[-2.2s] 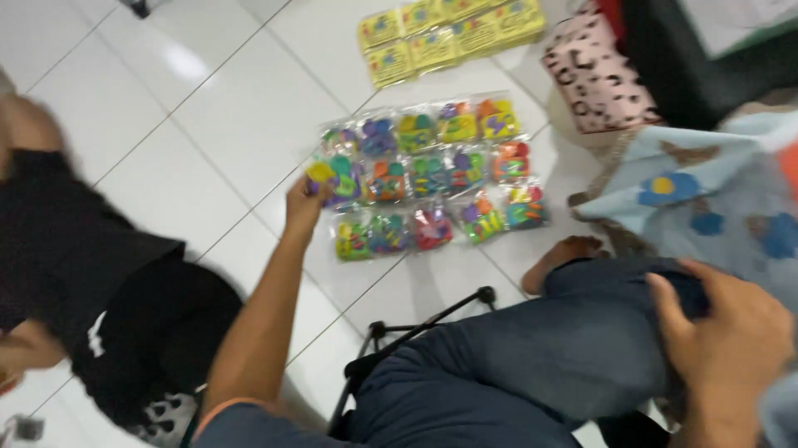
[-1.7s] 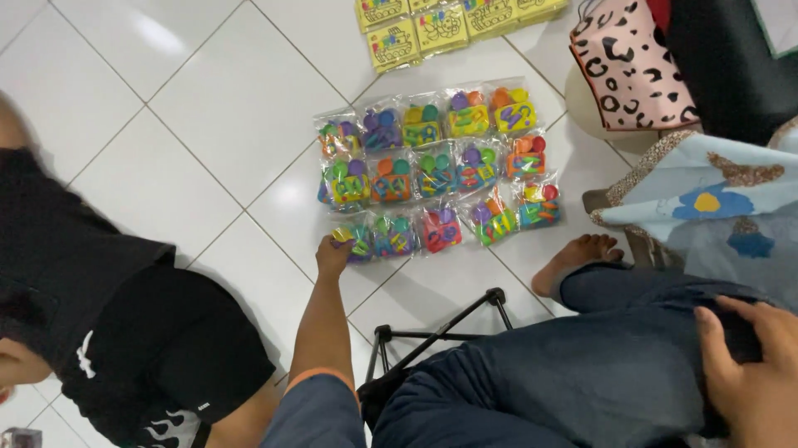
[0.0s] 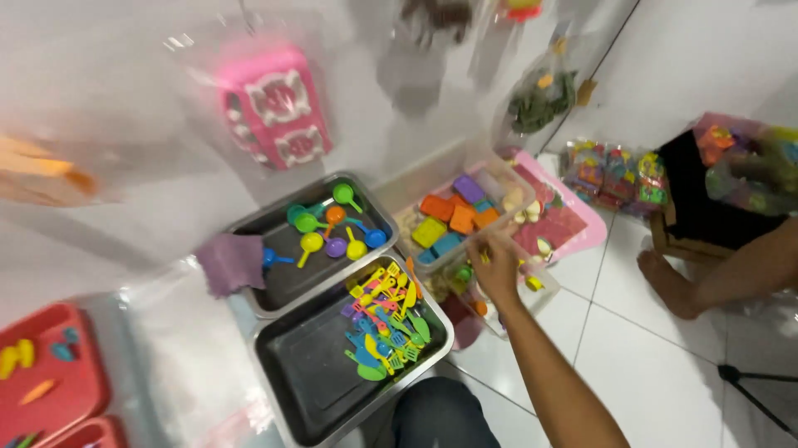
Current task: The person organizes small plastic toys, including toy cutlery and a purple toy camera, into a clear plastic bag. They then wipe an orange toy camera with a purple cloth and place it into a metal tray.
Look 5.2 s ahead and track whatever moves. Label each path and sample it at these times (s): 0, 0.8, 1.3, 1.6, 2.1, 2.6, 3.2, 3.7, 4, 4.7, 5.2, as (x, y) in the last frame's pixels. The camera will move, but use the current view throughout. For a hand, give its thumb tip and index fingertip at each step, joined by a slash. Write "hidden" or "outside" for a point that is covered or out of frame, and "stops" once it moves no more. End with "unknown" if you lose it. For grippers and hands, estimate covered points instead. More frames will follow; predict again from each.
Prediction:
orange toy camera (stove-like) with purple rings: (463, 220) (512, 197) (548, 268) (600, 274) (576, 232) (597, 239) (600, 252) (659, 273) (667, 287) (619, 302) (599, 275)
purple cloth: (232, 263) (232, 263) (232, 263) (232, 263) (232, 263) (672, 247) (544, 270) (503, 288) (497, 295) (524, 292) (526, 282)
right hand: (467, 246)/(473, 241) (512, 208)/(517, 201) (572, 276)/(563, 251) (605, 284)/(609, 259) (625, 279)/(662, 255) (700, 256)/(691, 260) (599, 306)/(618, 268) (591, 316)/(613, 285) (587, 318)/(611, 287) (610, 316)/(633, 299) (614, 324)/(635, 293)

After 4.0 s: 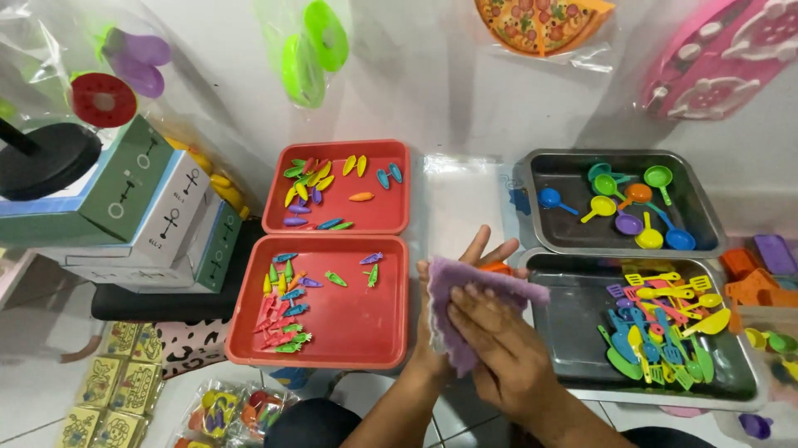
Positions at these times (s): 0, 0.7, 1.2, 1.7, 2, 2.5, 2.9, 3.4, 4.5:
orange toy camera (stove-like) with purple rings: (491, 270) (465, 314) (437, 297) (444, 295) (459, 307) (466, 314) (471, 319) (484, 329) (477, 302)
purple cloth: (474, 302) (492, 284) (486, 275) (481, 276) (486, 279) (479, 275) (490, 271) (496, 277) (512, 260)
left hand: (419, 270)/(484, 228) (441, 275)/(473, 237) (434, 264)/(474, 234) (445, 275)/(465, 224) (426, 290)/(474, 231) (438, 276)/(472, 233) (440, 270)/(488, 234) (464, 274)/(513, 244) (453, 277)/(494, 231)
right hand: (465, 337)/(457, 299) (487, 318)/(490, 291) (491, 327)/(476, 291) (478, 326)/(481, 281) (491, 312)/(485, 301) (477, 321)/(468, 299) (490, 312)/(484, 297) (497, 312)/(495, 299) (512, 294)/(511, 277)

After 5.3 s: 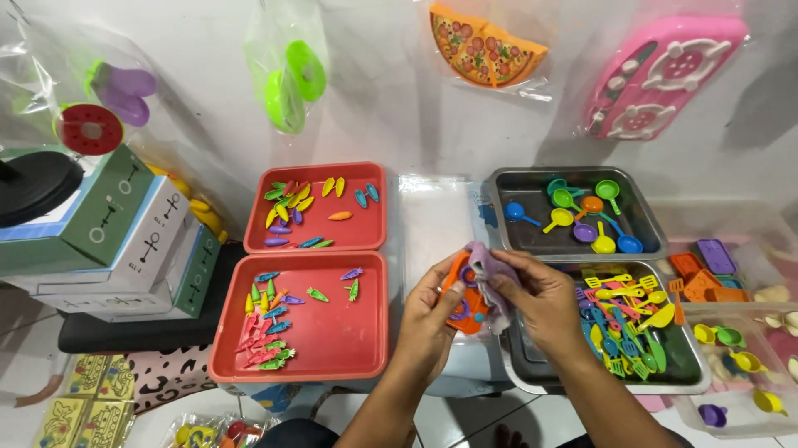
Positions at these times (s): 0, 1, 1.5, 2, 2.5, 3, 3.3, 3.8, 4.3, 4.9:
orange toy camera (stove-like) with purple rings: (464, 296) (457, 303) (452, 282) (464, 286) (462, 286) (452, 310) (442, 322) (447, 304) (448, 343) (470, 368)
purple cloth: (491, 284) (485, 284) (514, 269) (498, 303) (497, 297) (496, 320) (482, 320) (482, 314) (498, 333) (492, 321)
left hand: (463, 287)/(468, 255) (456, 290)/(462, 257) (439, 275)/(445, 251) (457, 285)/(454, 256) (452, 284)/(451, 261) (449, 310)/(461, 275) (452, 325)/(450, 267) (455, 305)/(457, 278) (463, 330)/(459, 298) (482, 379)/(475, 306)
right hand: (493, 285)/(491, 253) (476, 312)/(486, 264) (524, 264)/(521, 248) (485, 288)/(488, 269) (484, 290)/(491, 279) (486, 308)/(479, 292) (468, 312)/(471, 288) (471, 309)/(473, 298) (480, 323)/(481, 306) (472, 322)/(488, 283)

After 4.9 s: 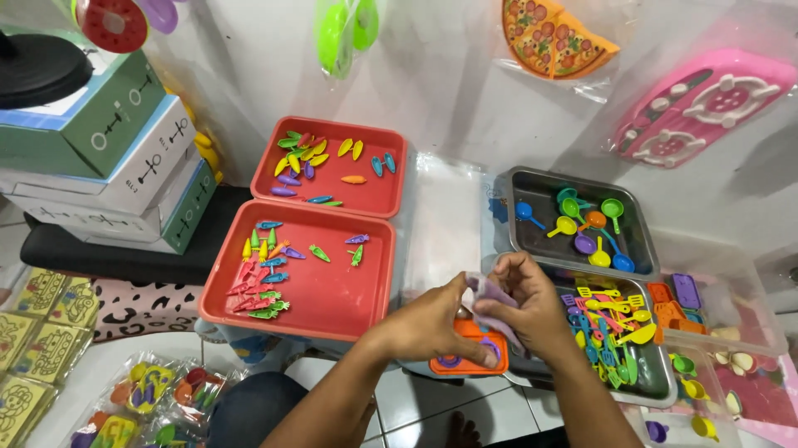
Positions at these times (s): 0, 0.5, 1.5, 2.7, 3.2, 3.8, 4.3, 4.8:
orange toy camera (stove-like) with purple rings: (470, 350) (429, 277) (445, 291) (456, 280) (458, 278) (463, 292) (458, 311) (452, 275)
purple cloth: (494, 309) (501, 309) (473, 265) (485, 273) (522, 267) (490, 275) (482, 293) (471, 289)
left hand: (483, 361)/(481, 291) (396, 227)/(429, 237) (428, 248)/(456, 228) (449, 260)/(464, 232) (454, 262)/(459, 230) (453, 262)/(472, 291) (449, 262)/(473, 282) (434, 249)/(454, 275)
right hand: (475, 307)/(495, 272) (607, 261)/(512, 252) (462, 307)/(454, 269) (475, 303)/(468, 271) (534, 271)/(523, 256) (473, 288)/(470, 267) (476, 308)/(462, 280) (470, 307)/(458, 275)

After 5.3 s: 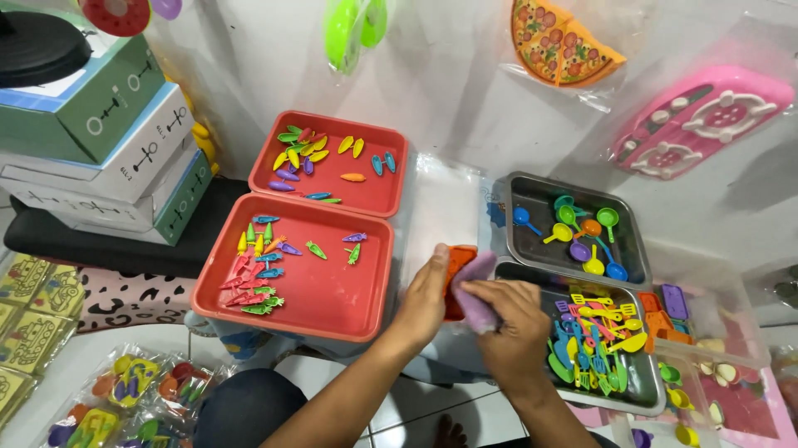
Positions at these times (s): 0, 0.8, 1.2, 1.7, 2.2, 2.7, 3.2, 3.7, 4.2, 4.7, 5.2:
orange toy camera (stove-like) with purple rings: (458, 276) (449, 273) (454, 263) (438, 267) (438, 269) (455, 276) (455, 260) (441, 255) stops
purple cloth: (475, 290) (473, 294) (466, 298) (464, 293) (476, 290) (472, 293) (560, 259) (523, 275) (478, 274) (475, 286) (472, 276)
left hand: (440, 254)/(459, 257) (429, 246)/(462, 235) (432, 249)/(468, 234) (414, 237)/(458, 226) (413, 237)/(453, 236) (437, 255)/(465, 248) (479, 269)/(461, 234) (503, 263)/(466, 211) (482, 261)/(479, 265) (487, 334)/(456, 310) (450, 258)/(469, 266)
right hand: (474, 313)/(467, 283) (468, 320)/(475, 304) (461, 319)/(470, 292) (459, 323)/(459, 304) (480, 307)/(482, 285) (465, 314)/(458, 289) (573, 255)/(580, 244) (532, 268)/(537, 242) (481, 315)/(495, 274) (497, 292)/(490, 293) (467, 319)/(466, 308)

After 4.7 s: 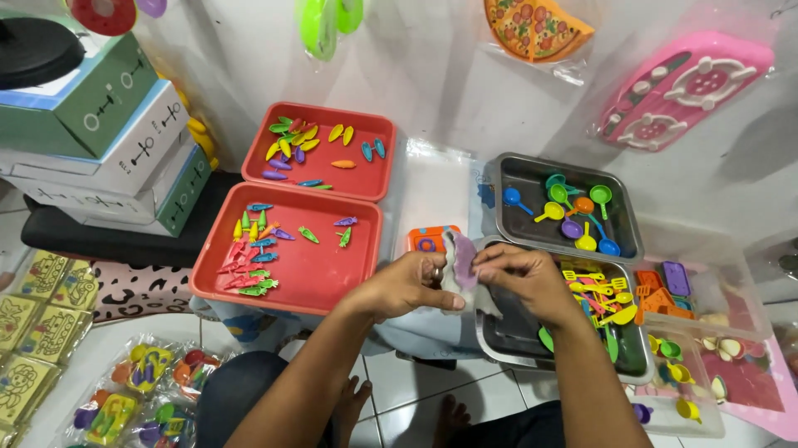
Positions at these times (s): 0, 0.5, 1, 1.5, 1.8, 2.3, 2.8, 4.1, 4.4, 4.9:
purple cloth: (460, 266) (457, 257) (452, 267) (428, 254) (400, 232) (382, 217) hidden (456, 259) (462, 277) (463, 269)
small yellow toy cup: (678, 372) (678, 372) (678, 372) (678, 372) (678, 372) (678, 372) (677, 346) (458, 229) (460, 240) (481, 236)
left hand: (469, 310)/(439, 288) (437, 242)/(458, 249) (420, 238)/(435, 232) (410, 246)/(414, 239) (379, 225)/(382, 220) (367, 198)/(367, 187) unknown
right hand: (484, 272)/(478, 273) (452, 298)/(451, 287) (467, 274)/(481, 275) (566, 250)/(563, 225) (727, 350)/(728, 342) (609, 364)/(612, 351) (661, 358)/(664, 356) (473, 262)/(471, 228) (472, 266)/(462, 239) (486, 258)/(485, 228)

